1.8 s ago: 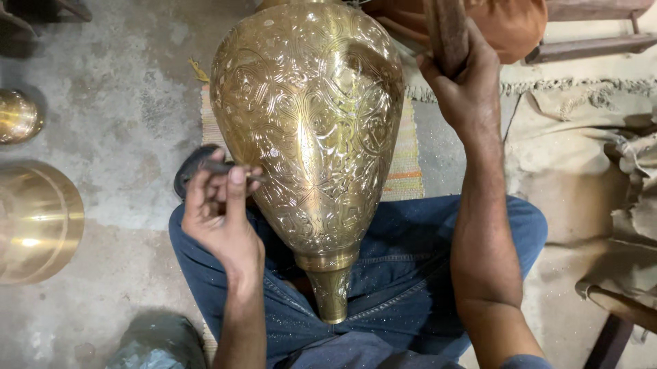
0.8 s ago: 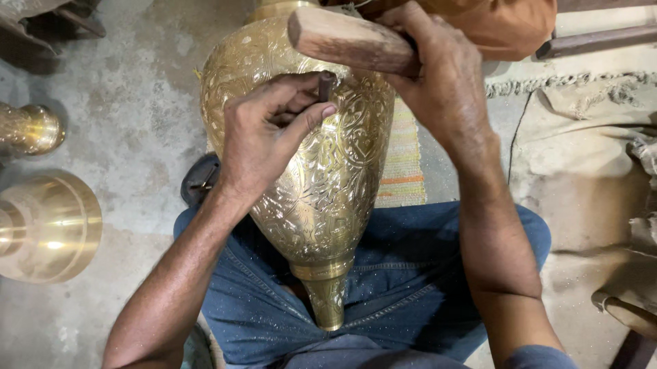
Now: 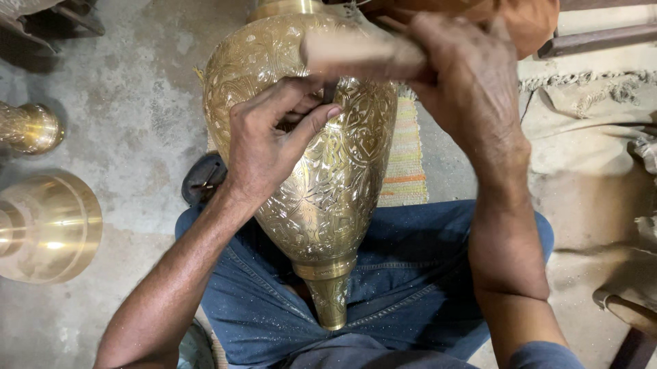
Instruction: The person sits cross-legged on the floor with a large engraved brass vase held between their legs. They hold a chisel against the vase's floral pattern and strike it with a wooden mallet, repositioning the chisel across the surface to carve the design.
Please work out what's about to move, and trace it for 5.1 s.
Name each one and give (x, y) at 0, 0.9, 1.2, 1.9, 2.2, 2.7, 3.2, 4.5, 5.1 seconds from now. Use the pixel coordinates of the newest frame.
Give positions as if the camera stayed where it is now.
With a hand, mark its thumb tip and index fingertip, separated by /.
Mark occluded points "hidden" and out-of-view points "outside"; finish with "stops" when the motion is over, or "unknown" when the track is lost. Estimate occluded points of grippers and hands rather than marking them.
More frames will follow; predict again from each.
small dark metal chisel: (328, 94) (328, 90) (328, 90) (330, 89) (329, 93) (334, 90) (337, 90) (310, 83) (314, 90)
wooden stick mallet: (390, 57) (429, 34) (414, 44) (421, 36) (370, 60) (378, 33) (420, 39) (372, 36) (410, 24)
left hand: (331, 114)/(323, 87) (327, 112)/(320, 90) (329, 110)/(322, 84) (330, 112)/(325, 84) (332, 110)/(327, 81) (331, 111)/(326, 93) (331, 113)/(327, 89) (319, 105)/(312, 78) (320, 108)/(311, 82)
right hand: (403, 56)/(424, 44) (390, 57)/(401, 42) (391, 70)/(409, 44) (388, 61)/(393, 45) (387, 64)/(398, 33) (383, 49)/(399, 32) (385, 59)/(395, 46) (393, 62)/(402, 20) (422, 36)/(441, 11)

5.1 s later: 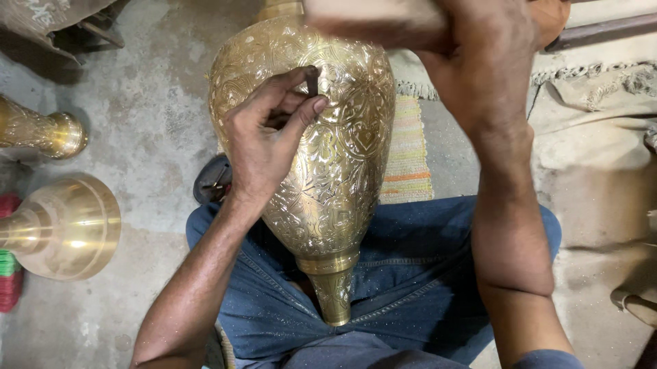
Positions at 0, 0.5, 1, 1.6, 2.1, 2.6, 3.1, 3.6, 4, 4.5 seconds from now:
wooden stick mallet: (406, 21) (389, 57) (376, 53) (363, 43) (372, 58) (373, 53) (379, 51) (389, 41) (407, 19) (400, 46)
right hand: (418, 31)/(436, 6) (397, 58)/(411, 41) (393, 62)/(397, 19) (381, 63)/(391, 40) (384, 60)/(400, 49) (393, 50)/(396, 22) (396, 61)/(403, 33) (406, 45)/(400, 15) (412, 31)/(425, 1) (423, 42)/(415, 20)

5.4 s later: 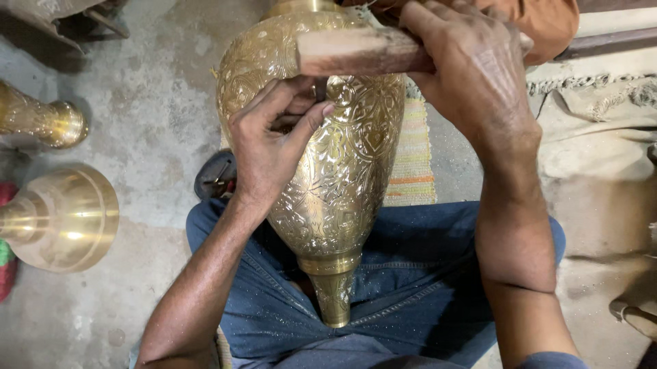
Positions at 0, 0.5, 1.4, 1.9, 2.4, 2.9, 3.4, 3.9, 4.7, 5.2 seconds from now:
wooden stick mallet: (395, 51) (398, 52) (416, 26) (415, 25) (399, 57) (392, 54) (390, 32) (396, 57) (404, 24) (393, 26)
right hand: (402, 58)/(410, 16) (405, 57)/(424, 22) (409, 49)/(417, 31) (411, 40)/(432, 5) (403, 55)/(416, 25) (407, 49)/(405, 28) (410, 53)/(417, 18) (413, 56)/(414, 27) (409, 39)/outside (400, 51)/(412, 5)

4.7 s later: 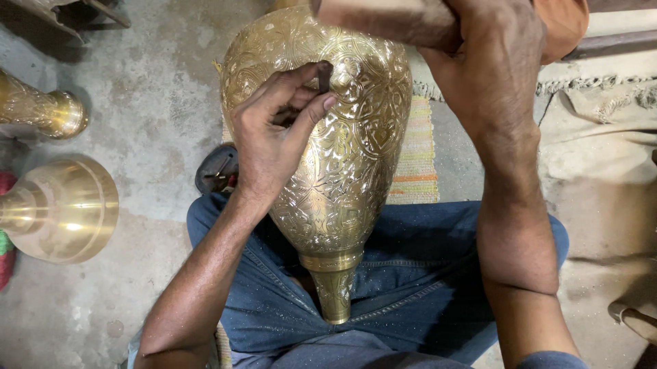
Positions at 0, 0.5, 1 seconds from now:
wooden stick mallet: (413, 19) (402, 22) (443, 20)
right hand: (417, 35)/outside (408, 47)/(422, 1) (413, 53)/(422, 40)

